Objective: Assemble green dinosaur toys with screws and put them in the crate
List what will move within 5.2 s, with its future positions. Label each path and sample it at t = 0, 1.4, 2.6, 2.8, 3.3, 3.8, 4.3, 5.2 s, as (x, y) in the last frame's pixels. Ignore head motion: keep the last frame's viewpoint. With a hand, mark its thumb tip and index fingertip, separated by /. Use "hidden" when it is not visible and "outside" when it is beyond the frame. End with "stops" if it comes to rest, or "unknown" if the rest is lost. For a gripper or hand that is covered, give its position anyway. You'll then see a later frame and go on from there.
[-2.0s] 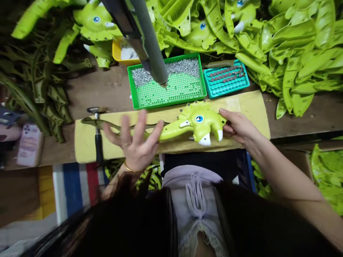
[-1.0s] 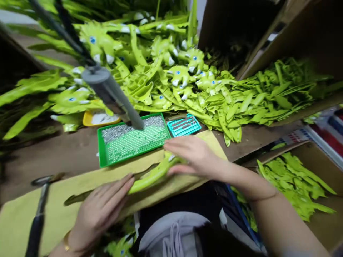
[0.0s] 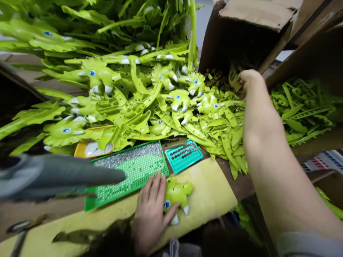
green dinosaur toy body: (171, 198) (182, 202) (167, 198) (162, 200) (162, 203) (160, 202) (178, 200) (182, 202)
dark olive lattice limb: (235, 79) (257, 177) (214, 155) stops
short olive grip cover: (174, 143) (174, 143) hidden hidden (173, 146) (215, 139) (236, 170) (215, 189)
left hand: (173, 199)/(167, 177) (192, 213)/(183, 190) (180, 202)/(174, 182) (177, 204)/(172, 184) (174, 212)/(172, 189) (173, 208)/(171, 185) (192, 197)/(186, 179) (197, 203)/(190, 180)
right hand: (237, 60)/(232, 68) (202, 206)/(200, 185) (237, 123)/(233, 118) (200, 140)/(197, 139) (176, 148)/(175, 144) (210, 135)/(206, 134) (236, 169)/(224, 167) (210, 189)/(215, 181)

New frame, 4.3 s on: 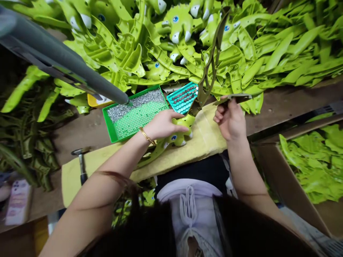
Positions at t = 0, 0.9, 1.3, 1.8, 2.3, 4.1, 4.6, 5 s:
green dinosaur toy body: (177, 133) (180, 134) (180, 135) (178, 136) (168, 140) hidden (171, 148) (169, 149)
dark olive lattice limb: (211, 63) (211, 63) (217, 72) (212, 74) (203, 66) hidden (215, 96) (212, 97)
short olive grip cover: (236, 99) (211, 122) (204, 112) (199, 116) (192, 117) hidden hidden hidden
curved green shell half: hidden hidden hidden hidden hidden (215, 106) (207, 108) (206, 108)
left hand: (189, 129)/(185, 118) (194, 133)/(189, 119) (195, 134)/(190, 120) (191, 135)/(189, 121) (182, 128)/(182, 126) unknown
right hand: (235, 94)/(223, 99) (206, 119)/(213, 116) (201, 113)/(210, 109) (193, 122)/(209, 115) (187, 131)/(198, 109) (223, 100)/(211, 101) (211, 106)/(204, 103) (209, 108)/(204, 106)

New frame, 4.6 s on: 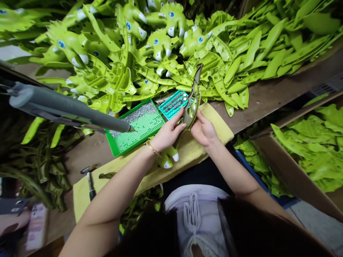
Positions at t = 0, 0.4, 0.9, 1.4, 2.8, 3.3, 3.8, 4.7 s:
green dinosaur toy body: (166, 153) (164, 154) (159, 149) (161, 153) (147, 157) (149, 157) (149, 159) (156, 156)
dark olive lattice limb: (193, 99) (192, 100) (194, 99) (194, 103) (187, 126) (186, 129) (191, 127) (194, 112)
curved green shell half: (194, 111) (193, 110) (193, 109) (193, 112) (189, 131) (190, 129) hidden hidden
curved green shell cover: hidden hidden hidden hidden (251, 24) (200, 111) (187, 139) (190, 123)
left hand: (187, 124)/(187, 107) (186, 126)/(184, 109) (183, 131)/(182, 113) (189, 129)/(187, 124) (180, 141)/(183, 137) (185, 138)/(187, 138) (185, 133)/(186, 142) (187, 141)/(183, 133)
right hand: (197, 108)/(190, 107) (196, 110)/(191, 109) (183, 123)/(186, 119) (211, 99)/(211, 104) (249, 24)/(248, 22) (199, 114)/(196, 104) (187, 144)/(182, 136) (183, 131)/(184, 132)

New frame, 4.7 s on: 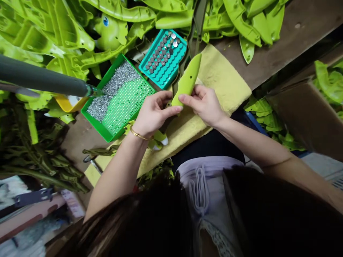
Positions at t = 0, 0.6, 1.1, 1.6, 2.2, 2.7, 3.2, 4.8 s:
green dinosaur toy body: (149, 136) (152, 136) (146, 142) (156, 139) (129, 147) (123, 152) stops
dark olive lattice limb: (193, 57) (185, 55) (190, 58) (190, 58) (182, 115) (157, 109) (158, 109) (153, 112)
curved green shell cover: (187, 81) (183, 79) (177, 108) (179, 109) (181, 123) (161, 118) (162, 116) (157, 119)
gray electric screwdriver: (38, 77) (38, 77) (38, 77) (38, 77) outside (94, 6) (91, 4) (83, 7)
left hand: (187, 109)/(180, 100) (183, 100)/(177, 104) (189, 102)/(180, 98) (200, 85)/(188, 87) (174, 135)/(174, 121) (157, 133)/(158, 120) (158, 132)/(158, 120) (150, 135)/(145, 128)
right hand: (178, 95)/(181, 97) (173, 102)/(182, 113) (178, 87)/(194, 98) (179, 88)/(186, 101) outside (59, 69)/(64, 48) (47, 59)/(18, 32) (52, 83)/(29, 48)

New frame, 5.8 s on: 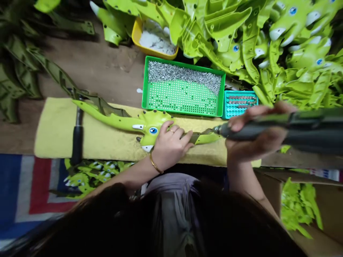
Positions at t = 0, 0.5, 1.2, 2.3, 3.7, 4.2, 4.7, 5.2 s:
green dinosaur toy body: (153, 131) (153, 130) (152, 131) (153, 130) (154, 133) (163, 130) stops
short olive grip cover: hidden hidden hidden hidden (179, 143) (190, 138) (189, 140) (187, 139)
gray electric screwdriver: (272, 125) (272, 88) (315, 96) (279, 103) (236, 154) (247, 75) (215, 118) (212, 106)
left hand: (192, 141)/(191, 133) (193, 142)/(191, 134) (193, 142)/(192, 134) (194, 143)/(193, 134) (150, 143)/(142, 142) (157, 140)/(150, 139) stops

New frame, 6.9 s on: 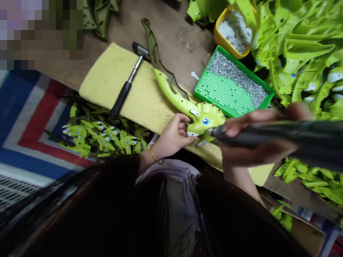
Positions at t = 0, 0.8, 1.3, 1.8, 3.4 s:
gray electric screwdriver: (287, 137) (303, 106) (275, 101) hidden (285, 126)
left hand: (199, 140)/(190, 124) (198, 137)/(194, 123) (200, 139)/(196, 125) (197, 121)/(198, 122) (180, 98)/(170, 92)
right hand: (296, 132)/(314, 103) (316, 101)/(335, 64) (238, 113)/(255, 67) unknown

